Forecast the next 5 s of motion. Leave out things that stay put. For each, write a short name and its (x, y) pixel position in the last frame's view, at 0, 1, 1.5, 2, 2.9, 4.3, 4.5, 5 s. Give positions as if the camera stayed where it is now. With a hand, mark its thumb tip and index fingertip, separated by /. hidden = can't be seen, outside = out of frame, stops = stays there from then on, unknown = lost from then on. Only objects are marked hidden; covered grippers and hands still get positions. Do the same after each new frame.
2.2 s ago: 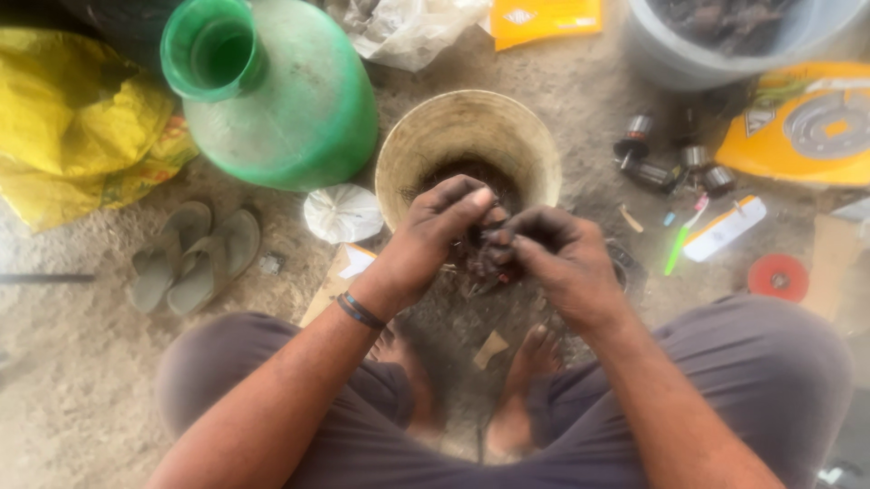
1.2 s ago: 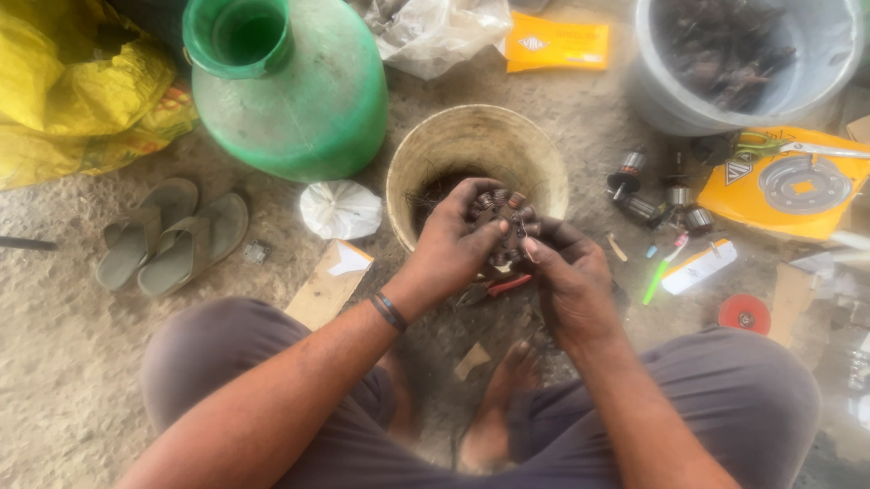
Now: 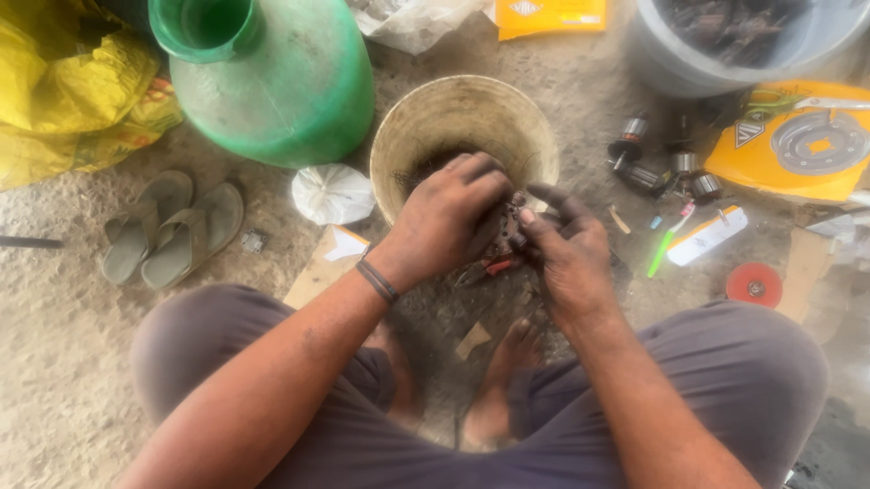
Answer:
round motor stator with copper coils: (508, 224) (512, 227) (497, 218) (491, 209) (440, 144) (420, 141) (433, 147) (440, 153)
red-handled pliers: (489, 270) (489, 270) (489, 270) (489, 270) (489, 270) (506, 249) (508, 229) (506, 220)
left hand: (499, 212)/(502, 194) (503, 219)/(501, 206) (474, 161)/(476, 150) (500, 205)/(501, 188) (448, 127)/(441, 111) (417, 127)/(411, 91) (429, 135)/(424, 99) (437, 143)/(431, 105)
right hand: (524, 212)/(527, 188) (523, 211)/(528, 178) (527, 213)/(531, 183) (521, 215)/(524, 200) (527, 285)/(536, 265) (515, 312)/(491, 297) (514, 277)/(490, 269) (509, 271)/(491, 257)

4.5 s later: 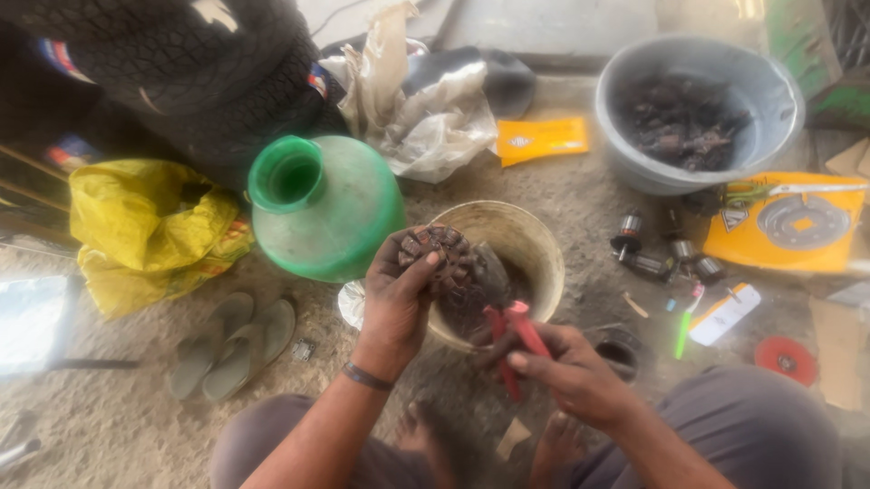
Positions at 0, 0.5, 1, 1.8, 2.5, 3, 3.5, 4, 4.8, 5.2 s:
round motor stator with copper coils: (438, 262) (443, 266) (513, 295) (507, 317) (454, 262) (458, 270) (463, 272) (442, 268) (465, 305) (467, 305)
red-handled pliers: (507, 319) (505, 312) (544, 269) (549, 267) (522, 318) (529, 319) (533, 328) (538, 327) (536, 410) (536, 410)
left hand: (433, 255)/(428, 228) (440, 259)/(434, 232) (493, 303)/(502, 292) (514, 326)/(517, 295) (463, 273)/(458, 248) (458, 287)/(461, 256) (453, 286)/(471, 249) (432, 279)/(445, 249) (450, 298)/(471, 272) (459, 304)/(474, 275)
right hand: (515, 360)/(495, 355) (511, 355)/(496, 345) (542, 305)/(522, 299) (536, 309)/(524, 292) (538, 359)/(519, 342) (543, 351)/(538, 354) (562, 355)/(548, 381) (556, 373)/(530, 367) (506, 312)/(496, 285) (511, 304)/(509, 296)

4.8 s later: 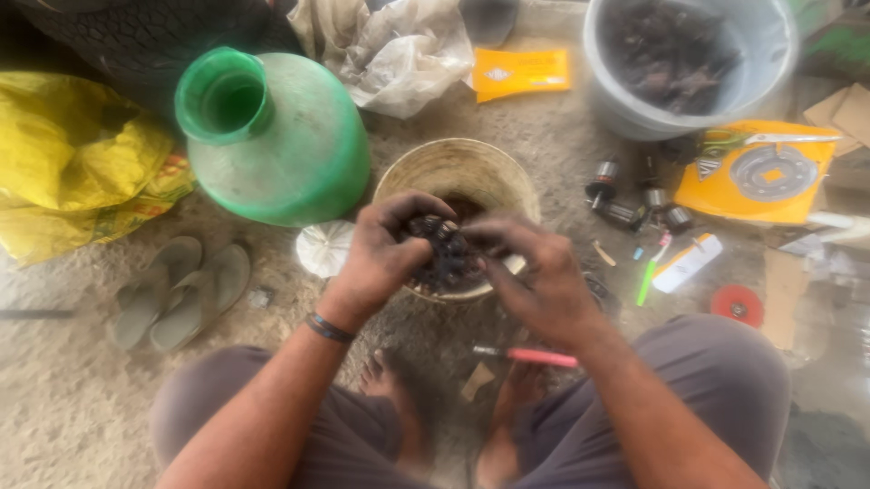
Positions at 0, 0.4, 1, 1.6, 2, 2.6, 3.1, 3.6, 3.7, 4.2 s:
round motor stator with copper coils: (440, 253) (442, 253) (444, 248) (438, 237) (434, 241) (406, 232) (400, 240) (445, 270) (444, 266) (442, 259)
thin copper wire strand: hidden (477, 251) (517, 236) (575, 210) (610, 201) (640, 193) (682, 205) (469, 266) (470, 266) (477, 248)
left hand: (424, 246)/(448, 216) (434, 252)/(451, 220) (434, 250)/(451, 214) (435, 233)/(436, 198) (427, 239)/(432, 205) (406, 230)/(418, 206) (399, 246)/(419, 230) (436, 266)/(452, 236) (436, 258)/(451, 229) (435, 252)/(444, 226)
right hand: (485, 262)/(475, 231) (491, 252)/(489, 244) (541, 221)/(540, 228) (597, 201)/(594, 207) (634, 185)/(631, 191) (670, 185)/(669, 194) (717, 183)/(714, 195) (470, 266)/(460, 251) (472, 269)/(462, 253) (487, 249)/(489, 248)

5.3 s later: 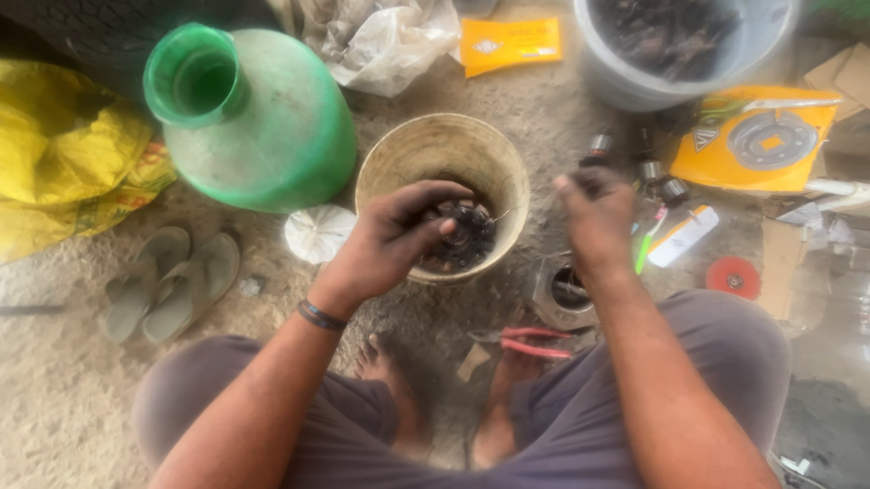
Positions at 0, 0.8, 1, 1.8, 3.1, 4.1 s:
round motor stator with copper coils: (459, 234) (413, 224) (371, 179) (446, 235) (431, 210) (347, 172)
thin copper wire strand: (523, 204) (505, 203) (618, 168) (469, 221) (520, 204) (584, 236)
left hand: (447, 224)/(458, 195) (406, 215)/(420, 189) (364, 173)/(371, 147) (433, 221)/(444, 193) (409, 193)/(416, 167) (343, 166)/(353, 145)
right hand: (555, 186)/(557, 187) (629, 161)/(633, 162) (642, 160)/(648, 161) (480, 220)/(476, 203) (533, 198)/(535, 205) (600, 169)/(605, 173)

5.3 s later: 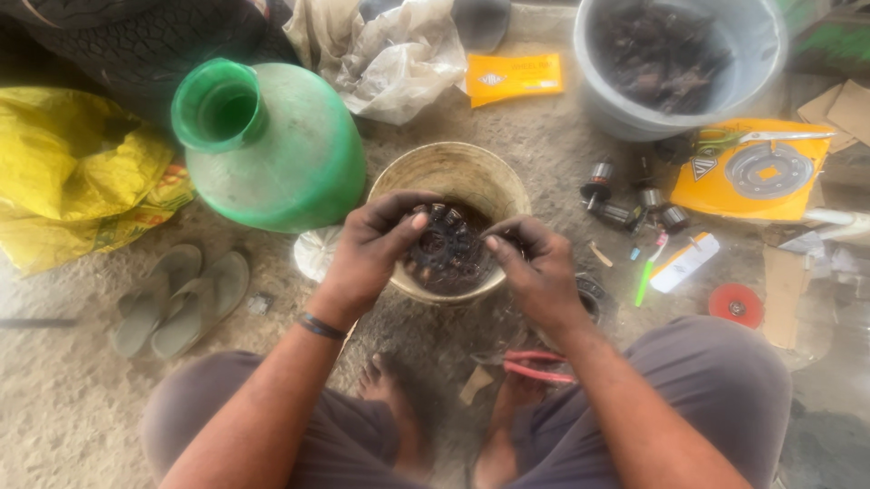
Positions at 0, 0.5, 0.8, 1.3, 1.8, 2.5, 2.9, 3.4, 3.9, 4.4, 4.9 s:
round motor stator with copper coils: (443, 244) (417, 228) (432, 236) (427, 229) (391, 200) (449, 275) (452, 266) (454, 254) (449, 253) (437, 242) (412, 229)
thin copper wire strand: (481, 239) (476, 236) (498, 226) (520, 218) (567, 208) (567, 267) (488, 267) (487, 239) (511, 228) (547, 222) (581, 258)
left hand: (427, 220)/(438, 199) (408, 206)/(417, 188) (416, 211)/(425, 195) (411, 208)/(422, 186) (376, 184)/(379, 163) (457, 268)/(466, 250) (449, 248)/(462, 229) (446, 242)/(449, 219) (438, 236)/(445, 212) (416, 217)/(426, 197) (396, 207)/(403, 188)
right hand: (488, 247)/(485, 249) (502, 242)/(501, 247) (521, 223)/(519, 225) (540, 215)/(540, 220) (576, 202)/(577, 206) (577, 189)/(576, 195) (486, 282)/(472, 260) (495, 243)/(496, 250) (533, 223)/(532, 226) (561, 213)/(563, 218) (591, 199)/(595, 204)

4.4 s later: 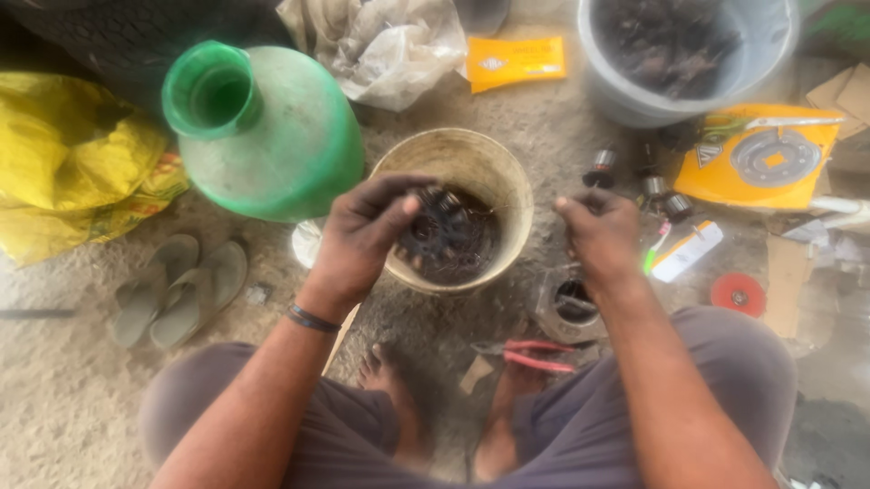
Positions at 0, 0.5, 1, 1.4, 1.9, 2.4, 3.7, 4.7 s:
round motor stator with copper coils: (434, 225) (409, 211) (417, 219) (440, 245) (445, 242) (434, 232) (443, 282) (455, 253)
thin copper wire strand: (546, 206) (581, 243) (589, 241) (513, 223) (484, 221) (514, 220) (586, 255) (482, 255)
left hand: (412, 199)/(423, 179) (391, 189)/(399, 170) (404, 201)/(416, 178) (440, 226)/(446, 209) (438, 222)/(448, 199) (422, 209)/(431, 186) (428, 263)/(447, 242) (456, 239)/(462, 218)
right hand: (561, 197)/(563, 202) (592, 182)/(596, 187) (615, 175)/(615, 179) (516, 225)/(511, 210) (492, 224)/(488, 231) (526, 220)/(525, 221) (615, 184)/(612, 189) (483, 261)/(477, 240)

